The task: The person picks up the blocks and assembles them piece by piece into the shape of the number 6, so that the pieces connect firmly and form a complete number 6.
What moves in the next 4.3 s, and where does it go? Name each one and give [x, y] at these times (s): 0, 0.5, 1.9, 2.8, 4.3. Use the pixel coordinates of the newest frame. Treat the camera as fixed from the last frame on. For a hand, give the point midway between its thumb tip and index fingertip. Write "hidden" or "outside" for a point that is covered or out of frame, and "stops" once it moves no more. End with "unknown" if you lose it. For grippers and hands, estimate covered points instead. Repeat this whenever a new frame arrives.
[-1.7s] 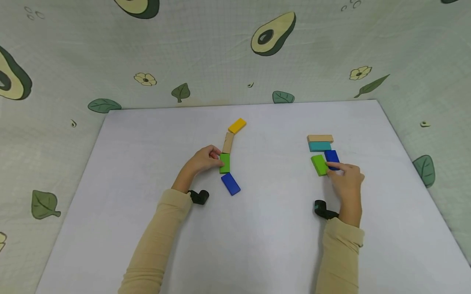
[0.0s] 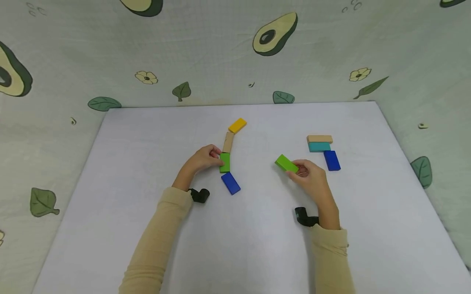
green block: [286, 164] [263, 182] [252, 193] stops
right hand: [294, 170] [269, 186] [256, 197] [256, 195] [309, 145]

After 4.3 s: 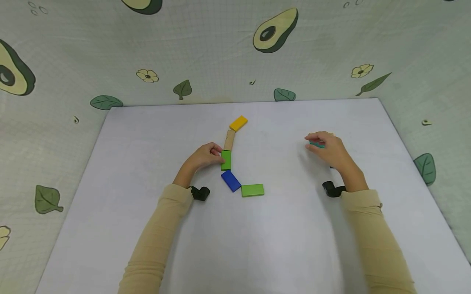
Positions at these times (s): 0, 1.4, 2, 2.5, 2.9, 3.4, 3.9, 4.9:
plain wooden block: hidden [320, 136] [321, 136] [321, 136] [321, 133] [314, 140] [298, 161] [275, 178]
right hand: [310, 142] [325, 133] [325, 133] [327, 133] [327, 131] [321, 137] [306, 160] [284, 174]

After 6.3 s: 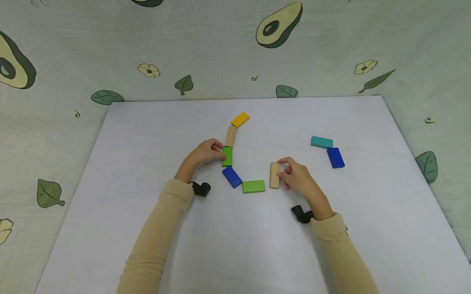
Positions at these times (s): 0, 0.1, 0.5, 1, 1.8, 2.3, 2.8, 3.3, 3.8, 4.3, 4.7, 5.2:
right hand: [281, 169] [281, 169] [282, 169] [284, 168] [286, 169] [287, 169] [288, 168] [287, 169] [284, 165] [286, 160] [301, 147] [321, 135]

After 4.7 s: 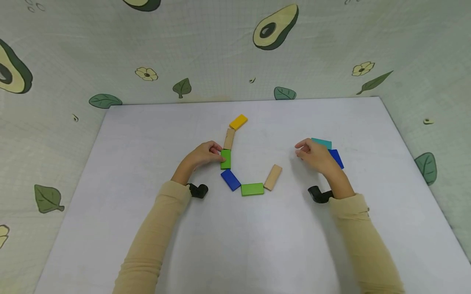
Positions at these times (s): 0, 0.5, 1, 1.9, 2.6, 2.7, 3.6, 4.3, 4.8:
teal block: [321, 144] [321, 144] [320, 144] [320, 144] [312, 139] [308, 140] [284, 149] [274, 152] [271, 153]
right hand: [299, 150] [319, 137] [324, 141] [325, 143] [316, 140] [313, 140] [288, 150] [277, 152] [274, 153]

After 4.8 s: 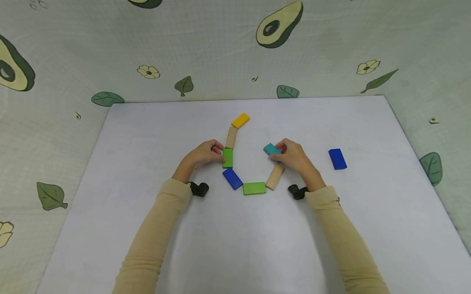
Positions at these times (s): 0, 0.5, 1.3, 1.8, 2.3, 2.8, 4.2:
right hand: [277, 152] [275, 152] [275, 153] [275, 153] [277, 150] [303, 139] [343, 155]

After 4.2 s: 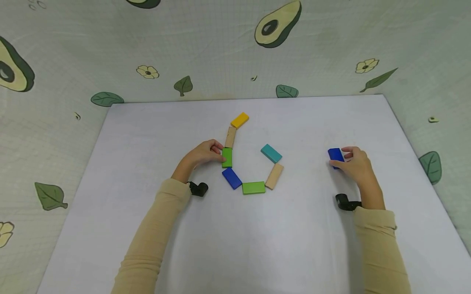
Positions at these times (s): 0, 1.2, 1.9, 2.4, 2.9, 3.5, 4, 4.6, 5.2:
blue block: [336, 158] [334, 156] [311, 147] [286, 142] [271, 141] [259, 141] [250, 143] [245, 150] [242, 150]
right hand: [343, 154] [340, 156] [316, 147] [291, 142] [275, 141] [261, 141] [252, 143] [246, 149] [243, 150]

